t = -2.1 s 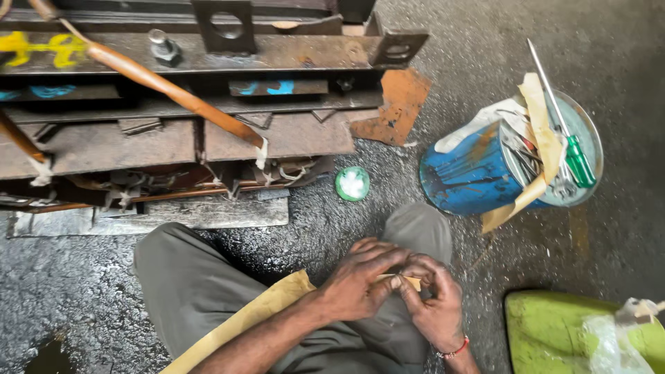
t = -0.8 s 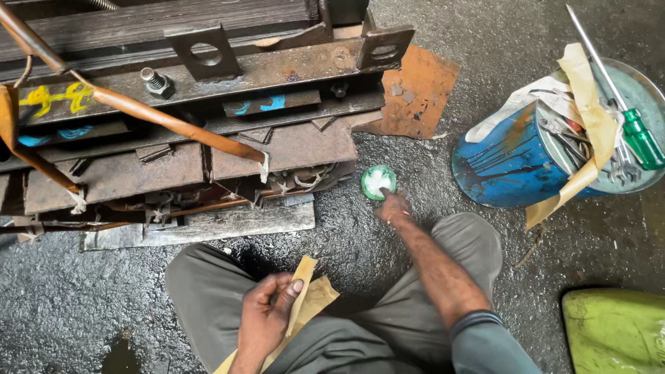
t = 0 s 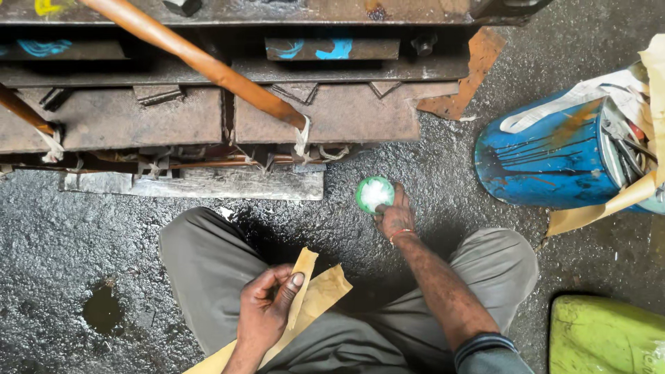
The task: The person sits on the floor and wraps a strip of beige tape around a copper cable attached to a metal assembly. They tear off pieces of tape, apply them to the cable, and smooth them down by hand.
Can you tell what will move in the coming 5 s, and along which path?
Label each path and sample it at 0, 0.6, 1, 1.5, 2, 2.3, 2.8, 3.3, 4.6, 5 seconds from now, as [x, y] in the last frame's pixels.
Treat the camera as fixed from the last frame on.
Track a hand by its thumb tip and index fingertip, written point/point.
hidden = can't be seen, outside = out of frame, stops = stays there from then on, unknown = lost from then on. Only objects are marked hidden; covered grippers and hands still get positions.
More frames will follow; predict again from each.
short beige tape strip: [299, 283] [301, 264] [341, 253] [339, 268] [334, 259] [342, 215] [380, 196] [357, 204] [345, 179] [333, 171]
left hand: [299, 279]/[301, 270] [305, 251]/[307, 243] [344, 240]/[358, 220] [342, 255]/[356, 243] [334, 247]/[347, 233] [343, 205]/[337, 179] [346, 179]/[338, 160] [351, 182]/[355, 170] [350, 163]/[349, 148] [336, 156]/[341, 150]
right hand: [377, 220]/[376, 210] [370, 217]/[368, 199] [383, 258]/[369, 229] [379, 249]/[373, 232] [362, 238]/[352, 220] [358, 205]/[359, 176] [380, 177]/[374, 172] [359, 187]/[362, 172] [357, 146]/[357, 138] [351, 149]/[349, 144]

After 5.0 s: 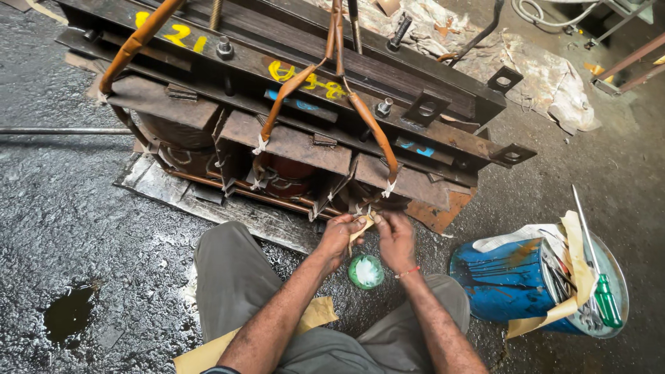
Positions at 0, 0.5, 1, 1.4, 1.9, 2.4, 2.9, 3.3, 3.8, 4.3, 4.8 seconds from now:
short beige tape strip: [359, 231] [361, 232] [368, 230] [365, 230] [363, 236] [386, 214] [369, 220] [368, 216] [364, 239] [358, 217] [380, 212]
left hand: [366, 220]/[369, 217] [369, 215]/[370, 219] [373, 218]/[372, 216] [368, 223]/[371, 219] [356, 223]/[364, 227] [372, 216]/[373, 213] [370, 224]/[371, 215] [370, 217]/[370, 216] [367, 235]/[362, 240] [360, 215]/[362, 217] [370, 210]/[370, 212]
right hand: [379, 218]/[377, 214] [380, 242]/[374, 225] [379, 224]/[379, 214] [374, 232]/[372, 219] [372, 226]/[372, 214] [398, 228]/[385, 231] [366, 250]/[375, 243] [369, 244]/[375, 237] [380, 235]/[380, 220] [372, 221]/[372, 217] [378, 222]/[376, 221]

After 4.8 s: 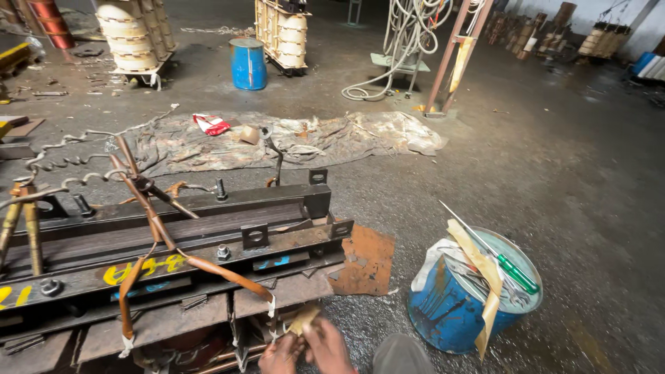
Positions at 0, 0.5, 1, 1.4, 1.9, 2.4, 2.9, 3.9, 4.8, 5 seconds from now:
short beige tape strip: [302, 319] [302, 327] [295, 330] [290, 333] [297, 330] [311, 344] [301, 324] [292, 334] [301, 329] [298, 326]
left hand: [292, 322]/[295, 324] [292, 318]/[291, 314] [295, 317]/[296, 312] [298, 320]/[295, 318] [299, 325]/[306, 328] [297, 332]/[303, 337] [300, 330]/[301, 325] [295, 330]/[295, 325] [303, 325]/[302, 324] [297, 329]/[304, 330]
right hand: [304, 329]/[304, 329] [305, 346]/[304, 337] [296, 336]/[298, 333] [308, 357]/[305, 345] [306, 345]/[308, 327] [310, 345]/[311, 332] [315, 312]/[311, 307] [316, 362]/[314, 351] [317, 340]/[315, 324] [308, 331]/[307, 309]

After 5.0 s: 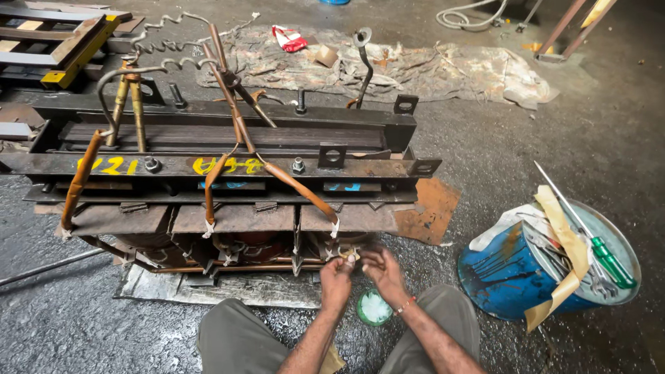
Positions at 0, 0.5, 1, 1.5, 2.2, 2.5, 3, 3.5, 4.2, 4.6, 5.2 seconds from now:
short beige tape strip: [352, 255] [361, 267] [347, 252] [345, 253] [347, 253] [345, 255] [356, 265] stops
left hand: [351, 257]/[357, 259] [352, 255]/[358, 258] [358, 253]/[355, 248] [352, 253]/[350, 251] [350, 251]/[345, 246] [352, 254]/[346, 249] [351, 258]/[348, 259] [350, 263]/[350, 260] [347, 261]/[348, 258] stops
right hand: [361, 262]/[364, 241] [364, 265]/[367, 250] [357, 244]/[364, 236] [371, 292]/[370, 276] [367, 295]/[368, 283] [365, 294]/[365, 285] [371, 327]/[378, 296] [367, 321]/[367, 311] [362, 322]/[373, 316] [359, 290]/[375, 266] [363, 283]/[360, 258]

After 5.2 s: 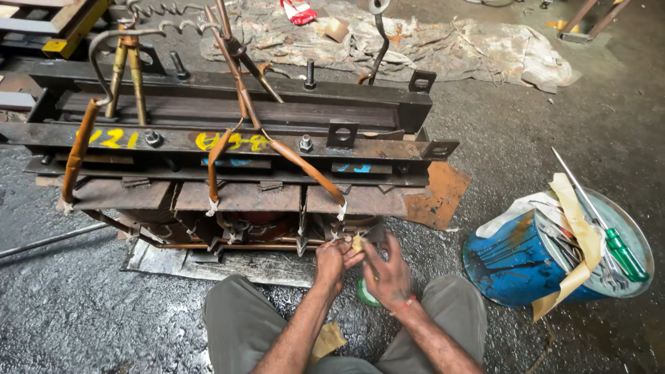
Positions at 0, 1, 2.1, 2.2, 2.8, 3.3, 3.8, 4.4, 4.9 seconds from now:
short beige tape strip: [357, 244] [356, 242] [347, 235] [351, 235] [349, 238] [348, 235] [349, 237] [351, 242] [351, 242]
long beige tape strip: [327, 341] [327, 341] [327, 341] [327, 341] [327, 341] [327, 341] [327, 341] [327, 341] [303, 348]
left hand: [347, 240]/[354, 236] [347, 236]/[354, 232] [359, 233]/[358, 226] [358, 233]/[358, 228] [348, 250]/[348, 236] [357, 231]/[360, 231] [347, 232]/[357, 250] [350, 244]/[358, 255] [308, 357]/[301, 340]
right hand: [367, 265]/[366, 241] [369, 266]/[362, 238] [363, 232]/[369, 224] [366, 243]/[356, 227] [360, 260]/[352, 239] [373, 249]/[363, 229] [362, 237]/[356, 228] [336, 301]/[350, 264] [348, 314]/[344, 292]

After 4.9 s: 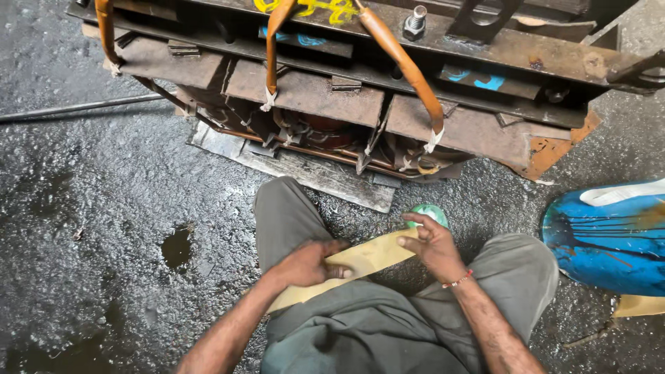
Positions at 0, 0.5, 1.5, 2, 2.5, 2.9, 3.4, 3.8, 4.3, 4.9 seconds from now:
long beige tape strip: [348, 266] [350, 265] [337, 300] [337, 300] [337, 300] [337, 300] [337, 300] [337, 300] [337, 300] hidden
short beige tape strip: hidden hidden [464, 269] [464, 295] [471, 300] [468, 302] [583, 346] [511, 312] [492, 289] hidden
left hand: [350, 271]/[346, 252] [332, 266]/[325, 271] [428, 256]/[428, 257] [412, 264]/[427, 266] [425, 270]/[427, 273] [436, 276]/[426, 261] [480, 281]/[466, 254] [498, 313]/[506, 292] [415, 270]/[422, 267] [430, 261]/[441, 251]
right hand: [399, 241]/[400, 217] [412, 231]/[415, 215] [506, 274]/[534, 256] [521, 332]/[518, 320] [528, 332]/[541, 310] [527, 323]/[548, 310] outside [502, 312]/[546, 284] [553, 303]/[608, 269] [447, 229]/[457, 200]

